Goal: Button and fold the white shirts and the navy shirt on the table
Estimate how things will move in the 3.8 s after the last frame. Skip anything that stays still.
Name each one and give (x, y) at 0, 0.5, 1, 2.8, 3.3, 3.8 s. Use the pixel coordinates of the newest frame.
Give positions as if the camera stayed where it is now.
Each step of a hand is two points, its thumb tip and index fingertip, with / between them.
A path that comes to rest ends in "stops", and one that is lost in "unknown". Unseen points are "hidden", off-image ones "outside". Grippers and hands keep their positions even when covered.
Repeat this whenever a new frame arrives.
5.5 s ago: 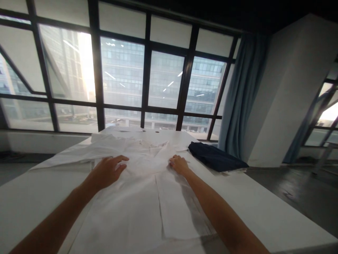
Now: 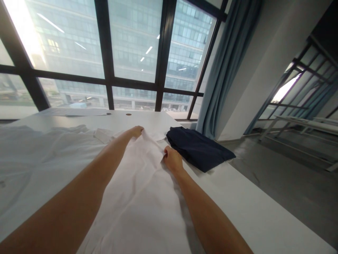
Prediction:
white long-sleeved shirt: (138, 194) (133, 191) (135, 193) (95, 217) (95, 214) outside
left hand: (142, 132)/(145, 131) (136, 130)/(138, 128) unknown
right hand: (168, 155)/(165, 153) (168, 155)/(165, 153) (168, 154)/(165, 152) (125, 189)/(130, 176) (126, 190)/(131, 176) (156, 163)/(144, 183)

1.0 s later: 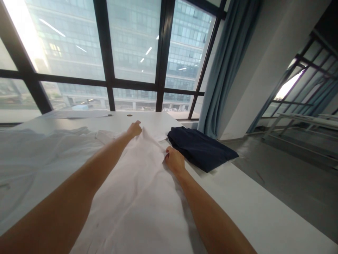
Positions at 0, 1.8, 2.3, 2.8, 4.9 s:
white long-sleeved shirt: (136, 194) (97, 219) (97, 216) outside (111, 207)
right hand: (169, 155)/(166, 152) (126, 191)/(132, 178) (128, 192)/(132, 177) (156, 165)/(146, 184) (169, 247)/(168, 219)

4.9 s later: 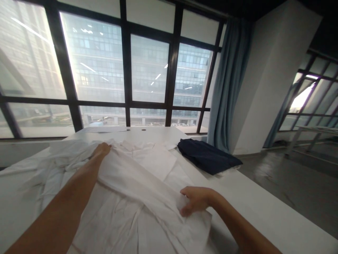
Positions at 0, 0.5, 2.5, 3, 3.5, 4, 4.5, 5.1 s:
white long-sleeved shirt: (137, 198) (131, 202) (129, 218) (127, 223) (131, 213) (131, 189) (130, 189) (130, 201)
left hand: (111, 145)/(107, 149) (118, 169)/(114, 163) outside/(100, 240) (87, 237)/(98, 208) (100, 207)/(101, 201) (120, 164)/(120, 158) (119, 158)/(118, 153) (128, 189)/(131, 175)
right hand: (183, 219)/(182, 206) (150, 219)/(149, 199) (172, 217)/(181, 210) (179, 204)/(179, 197) (175, 193)/(177, 187) (155, 152)/(157, 146) (148, 150)/(152, 146) (137, 177)/(140, 166)

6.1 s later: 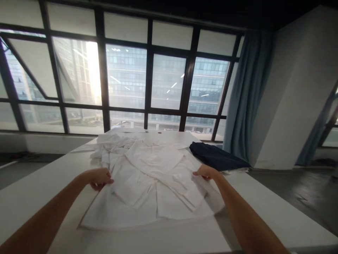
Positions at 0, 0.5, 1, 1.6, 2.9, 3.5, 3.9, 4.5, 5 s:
white long-sleeved shirt: (154, 180) (164, 179) (163, 181) (155, 181) (158, 182) (156, 176) stops
left hand: (115, 185)/(106, 183) (142, 175)/(143, 176) (150, 181)/(152, 172) (149, 182)/(152, 174) (154, 158)/(155, 154) (149, 146)/(149, 144) (146, 142)/(147, 142) (148, 139)/(148, 137) (153, 150)/(150, 147)
right hand: (193, 173)/(199, 175) (192, 174)/(196, 173) (191, 167)/(187, 166) (155, 178)/(152, 169) (158, 157)/(158, 152) (158, 147)/(159, 145) unknown

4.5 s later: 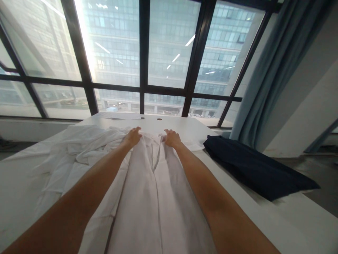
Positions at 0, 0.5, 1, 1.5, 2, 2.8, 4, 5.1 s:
white long-sleeved shirt: (156, 192) (156, 196) (161, 232) outside outside (158, 185) (162, 207) (159, 213)
left hand: (141, 134)/(141, 130) (148, 153)/(145, 145) (145, 220)/(151, 192) outside unknown
right hand: (166, 139)/(166, 132) (162, 146)/(164, 143) (176, 198)/(172, 183) (217, 252)/(188, 213) unknown

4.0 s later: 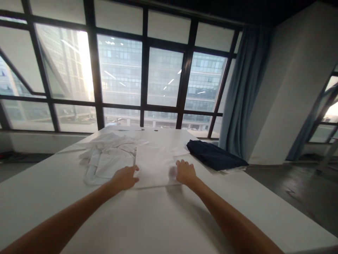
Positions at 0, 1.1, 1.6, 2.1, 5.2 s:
white long-sleeved shirt: (156, 167) (155, 178) (154, 175) (157, 174) (224, 158)
second white shirt: (108, 157) (108, 157) (108, 157) (108, 157) (152, 173)
left hand: (141, 176)/(141, 169) (148, 159)/(147, 155) (147, 157)/(143, 152) (153, 174)/(152, 167) (131, 171)/(130, 172)
right hand: (175, 171)/(174, 164) (155, 157)/(157, 151) (159, 155)/(164, 150) (167, 168)/(170, 169) unknown

